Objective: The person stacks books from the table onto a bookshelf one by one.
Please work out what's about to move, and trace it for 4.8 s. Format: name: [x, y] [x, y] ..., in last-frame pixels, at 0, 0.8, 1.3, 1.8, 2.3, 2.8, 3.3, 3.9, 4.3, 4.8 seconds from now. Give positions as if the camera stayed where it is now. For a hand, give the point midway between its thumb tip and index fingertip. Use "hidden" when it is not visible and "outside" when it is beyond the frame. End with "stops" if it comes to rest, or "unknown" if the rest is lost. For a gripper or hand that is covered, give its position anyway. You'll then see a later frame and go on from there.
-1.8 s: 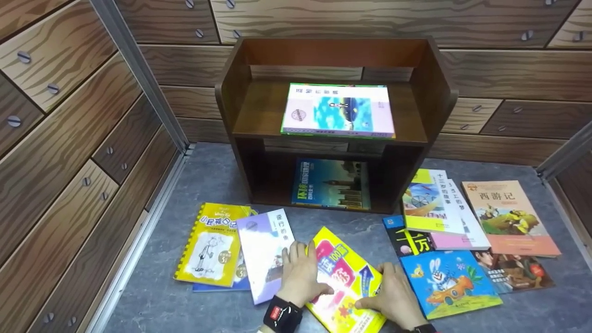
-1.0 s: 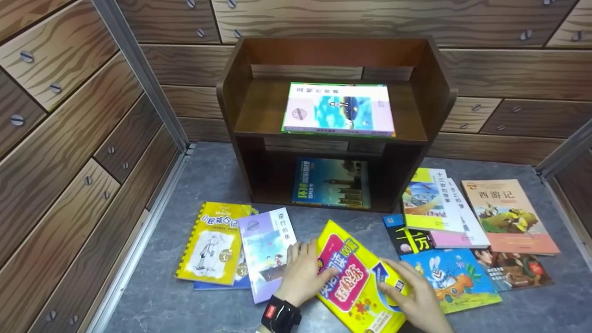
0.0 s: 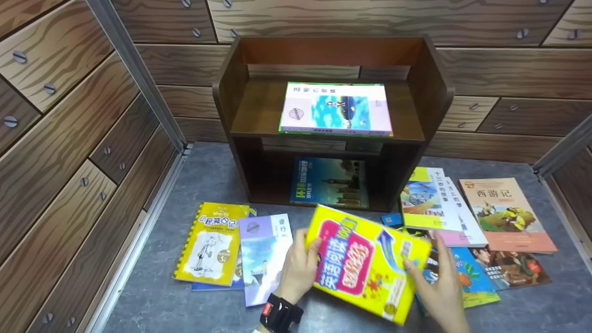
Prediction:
yellow English workbook with pink title panel: [365, 264] [345, 233] [342, 218] [338, 201] [333, 193] [331, 191] [332, 186] [332, 182] [332, 180] [331, 178]
left hand: [327, 238] [307, 219] [312, 215] [317, 212] [315, 204] [314, 203] [314, 201] stops
right hand: [422, 245] [394, 242] [379, 236] [372, 215] [366, 206] [361, 204] [362, 203] [364, 200] stops

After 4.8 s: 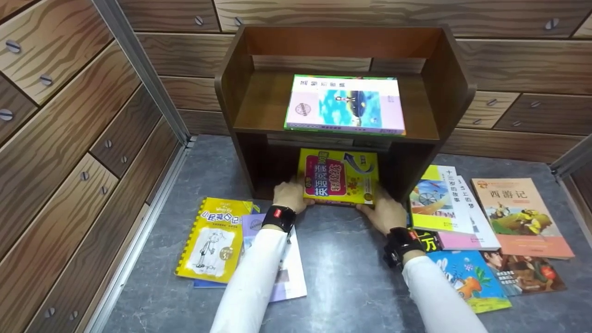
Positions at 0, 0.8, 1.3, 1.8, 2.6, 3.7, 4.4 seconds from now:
lavender and white book with children on cover: [284, 258] [284, 258] [284, 258] [284, 258] [275, 261] [316, 265] [356, 256]
left hand: [318, 195] [318, 193] [312, 193] [305, 202] [294, 234] [315, 221] [324, 220]
right hand: [373, 197] [372, 196] [380, 201] [384, 214] [380, 251] [387, 253] [408, 249]

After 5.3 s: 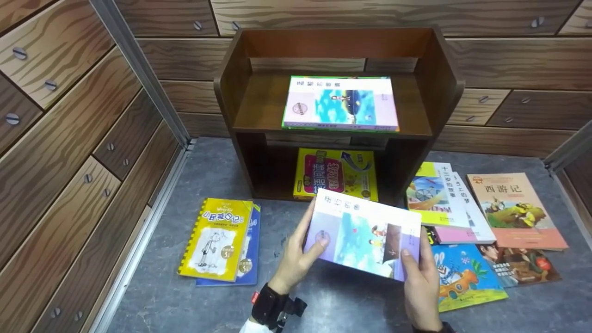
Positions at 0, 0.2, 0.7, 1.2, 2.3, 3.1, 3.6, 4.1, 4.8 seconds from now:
lavender and white book with children on cover: [364, 235] [365, 233] [362, 219] [363, 192] [350, 132] [345, 120] [343, 112] [342, 102] [343, 97]
left hand: [328, 222] [329, 225] [327, 218] [326, 199] [324, 147] [321, 134] [317, 124] [309, 117] [305, 115]
right hand: [421, 239] [422, 234] [411, 229] [407, 213] [395, 145] [385, 134] [382, 125] [385, 118] [389, 117]

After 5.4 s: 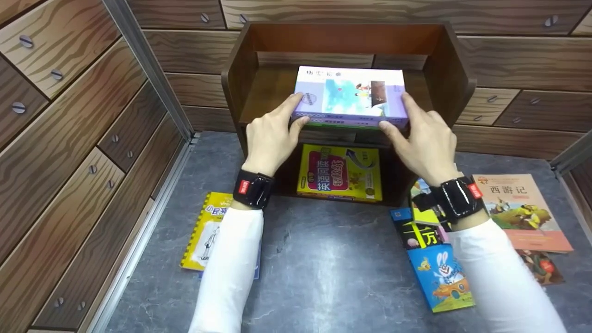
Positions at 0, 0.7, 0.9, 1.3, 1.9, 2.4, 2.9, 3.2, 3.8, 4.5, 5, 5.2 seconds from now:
lime-yellow and white illustrated book: [423, 197] [423, 197] [423, 197] [423, 197] [423, 197] [445, 189] [452, 189] [454, 189] [477, 212] [473, 268] [419, 281] [398, 280]
left hand: [313, 112] [306, 131] [305, 144] [316, 183] [337, 243] unknown
right hand: [398, 115] [405, 120] [407, 127] [437, 167] [470, 213] [464, 219] [459, 217] [459, 213] [483, 222] [481, 263] [441, 269] [426, 270]

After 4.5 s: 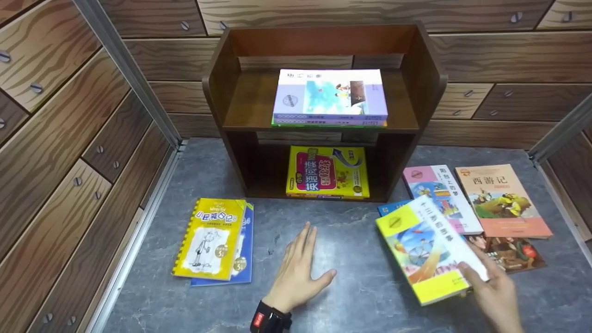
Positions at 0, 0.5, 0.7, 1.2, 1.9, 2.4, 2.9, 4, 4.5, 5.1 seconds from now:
lime-yellow and white illustrated book: [432, 250] [387, 265] [374, 269] [358, 272] [336, 230] [336, 221] [331, 208] [329, 189] [330, 185] [328, 177]
left hand: [333, 250] [327, 237] [327, 236] [325, 238] [301, 220] [303, 217] [311, 212] [313, 196] [312, 194] [317, 190]
right hand: [466, 252] [427, 261] [413, 263] [395, 260] [404, 233] [379, 229] [369, 220] [362, 200] [362, 197] [362, 190]

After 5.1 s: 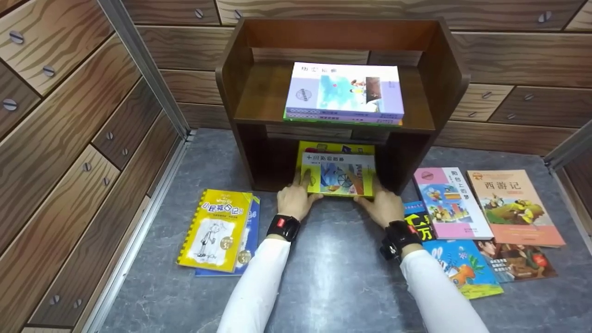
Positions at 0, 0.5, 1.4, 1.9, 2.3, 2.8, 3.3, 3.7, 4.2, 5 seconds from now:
yellow Wimpy Kid book: [216, 230] [216, 230] [216, 230] [216, 230] [216, 230] [216, 230] [216, 230] [216, 230] [218, 230] [230, 227]
left hand: [324, 186] [322, 184] [320, 183] [320, 182] [314, 188] [297, 203] [245, 221] [219, 233] [216, 234] [223, 237]
right hand: [371, 189] [370, 189] [370, 191] [375, 188] [382, 198] [398, 219] [410, 246] stops

